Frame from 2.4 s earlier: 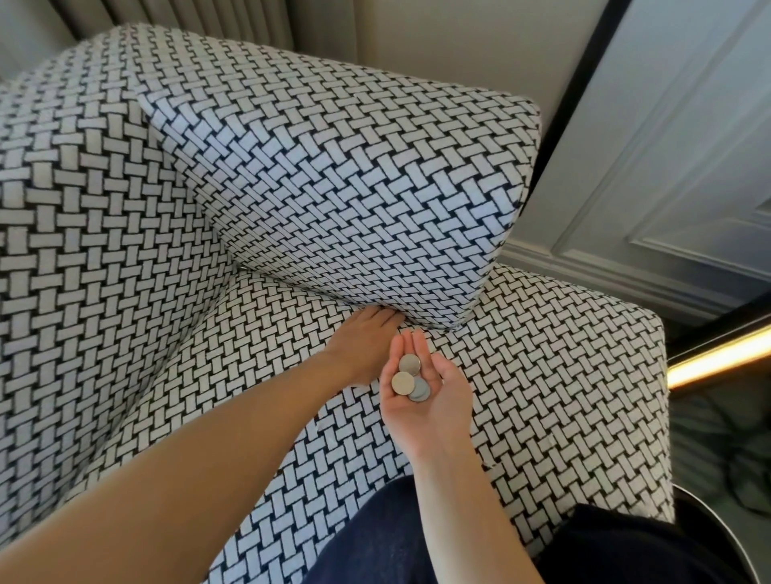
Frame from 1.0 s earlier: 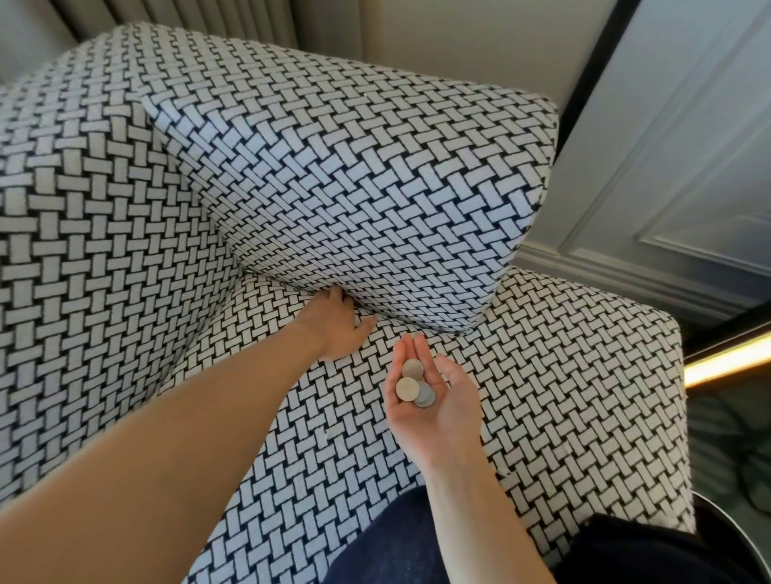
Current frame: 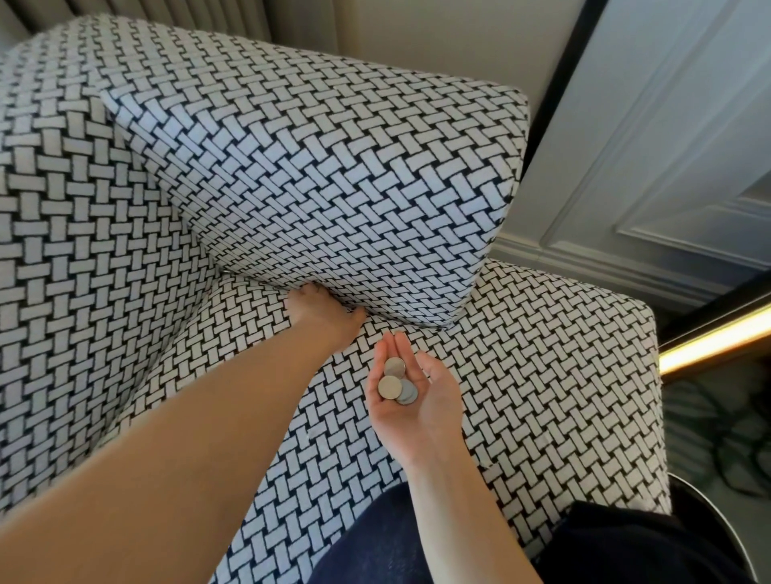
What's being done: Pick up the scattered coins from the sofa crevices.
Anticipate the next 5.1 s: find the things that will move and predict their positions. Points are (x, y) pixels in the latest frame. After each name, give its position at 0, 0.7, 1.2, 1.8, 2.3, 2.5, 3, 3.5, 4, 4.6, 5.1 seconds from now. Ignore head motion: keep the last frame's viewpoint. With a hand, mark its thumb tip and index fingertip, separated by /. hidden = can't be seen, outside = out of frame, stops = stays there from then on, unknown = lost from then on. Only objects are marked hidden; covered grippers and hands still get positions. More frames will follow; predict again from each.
handful of coins: (396, 382) (397, 381) (396, 382) (395, 382) (397, 383) (398, 382) (391, 380) (344, 379) (281, 385) (281, 387) (278, 393)
silver coin: hidden hidden hidden hidden hidden hidden (385, 341) (343, 363) hidden hidden hidden
left hand: (360, 306)/(324, 285) (363, 308)/(323, 282) (360, 310)/(329, 291) (355, 301)/(327, 288) (345, 297)/(332, 300) (342, 305)/(336, 312) (384, 317)/(388, 331) (305, 333)/(312, 323) (233, 314)/(232, 288) (229, 296)/(225, 264) (207, 336)/(222, 319)
right hand: (407, 351)/(384, 333) (409, 351)/(385, 332) (408, 350)/(385, 333) (406, 351)/(385, 335) (406, 351)/(386, 335) (410, 350)/(386, 335) (389, 348)/(371, 338) (334, 343)/(306, 342) (265, 382)/(252, 361) (266, 388)/(250, 362) (258, 389)/(249, 365)

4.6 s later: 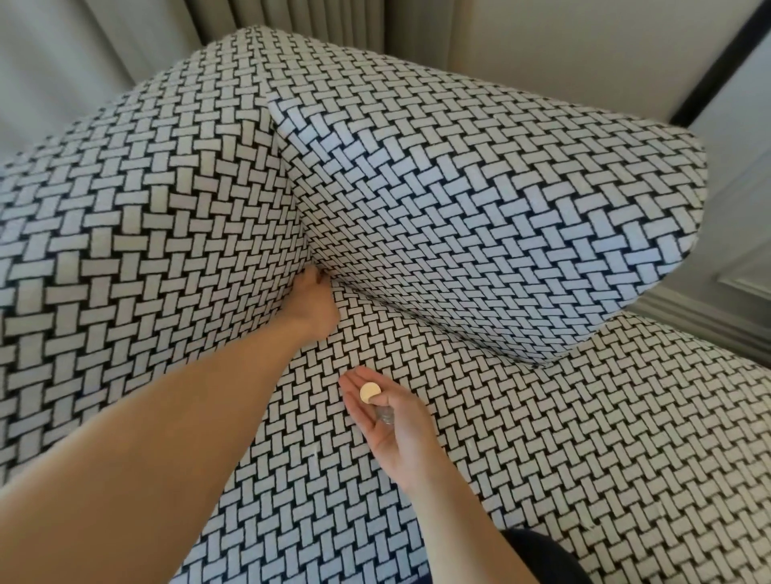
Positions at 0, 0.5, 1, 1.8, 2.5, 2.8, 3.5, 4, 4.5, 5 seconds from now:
handful of coins: (377, 402) (377, 409) (379, 466) (369, 507) (377, 477) (354, 498) (339, 491) (359, 469) (360, 448) (372, 439)
silver coin: hidden hidden hidden (349, 495) (376, 452) hidden hidden hidden hidden hidden
left hand: (324, 299)/(322, 267) (305, 337)/(318, 322) (288, 421)/(302, 414) (344, 471)/(347, 447) (219, 477)/(239, 448) (191, 520)/(151, 477) (214, 450)/(173, 442) (243, 447)/(216, 406) (283, 382)/(220, 377) (277, 376)/(218, 380)
right hand: (363, 400)/(350, 372) (360, 402)/(350, 376) (386, 423)/(344, 431) (389, 446)/(322, 456) (430, 449)/(341, 417) (411, 458)/(320, 428) (381, 446)/(306, 431) (425, 422)/(333, 414) (428, 404)/(338, 397) (432, 397)/(351, 395)

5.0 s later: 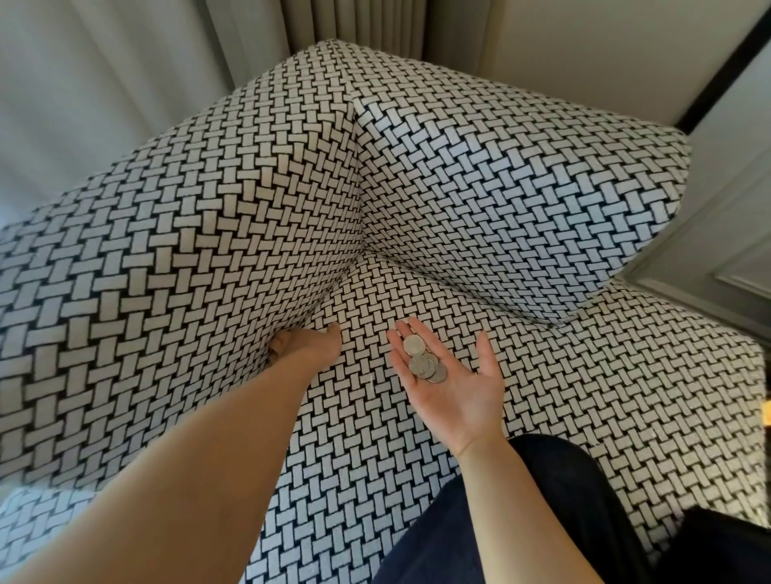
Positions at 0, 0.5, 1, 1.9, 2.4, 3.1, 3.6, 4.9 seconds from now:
handful of coins: (424, 360) (424, 363) (422, 363) (416, 370) (413, 373) (421, 381) (445, 394) (627, 141)
left hand: (333, 326)/(281, 329) (333, 324)/(291, 330) (338, 334)/(308, 328) (335, 339)/(305, 336) (326, 348)/(311, 318) (313, 347)/(325, 352) (437, 368)/(448, 367) (649, 96)/(594, 87)
right hand: (473, 327)/(407, 328) (471, 330)/(408, 330) (466, 330)/(405, 331) (452, 334)/(396, 338) (450, 336)/(395, 340) (457, 346)/(404, 351) (476, 365)/(422, 361) (719, 80)/(610, 111)

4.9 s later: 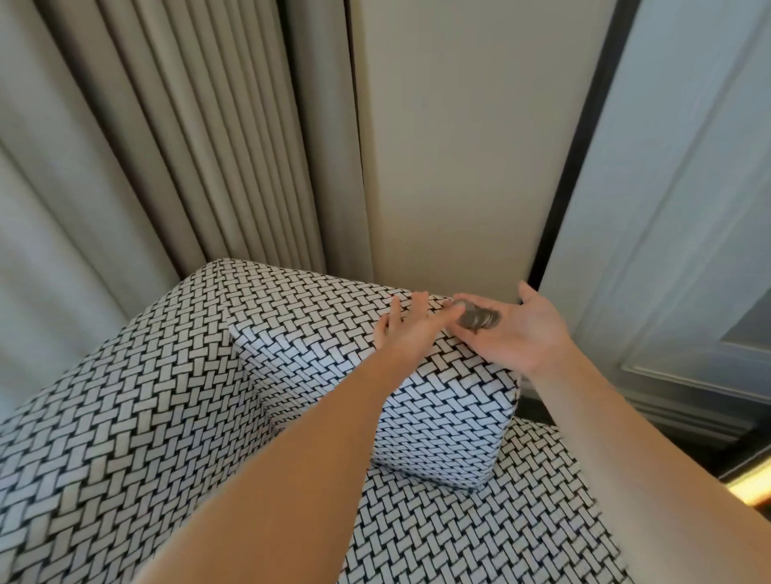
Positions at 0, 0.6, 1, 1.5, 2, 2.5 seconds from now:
handful of coins: (476, 315) (467, 310) (451, 321) (450, 315) (451, 322) (451, 322)
left hand: (464, 305)/(431, 288) (474, 327)/(441, 299) (467, 333)/(439, 298) (447, 320)/(430, 289) (436, 311)/(419, 286) (472, 347)/(433, 287)
right hand: (514, 281)/(448, 306) (507, 261)/(442, 294) (491, 258)/(440, 285) (494, 263)/(450, 291) (491, 280)/(444, 320) (553, 306)/(501, 323)

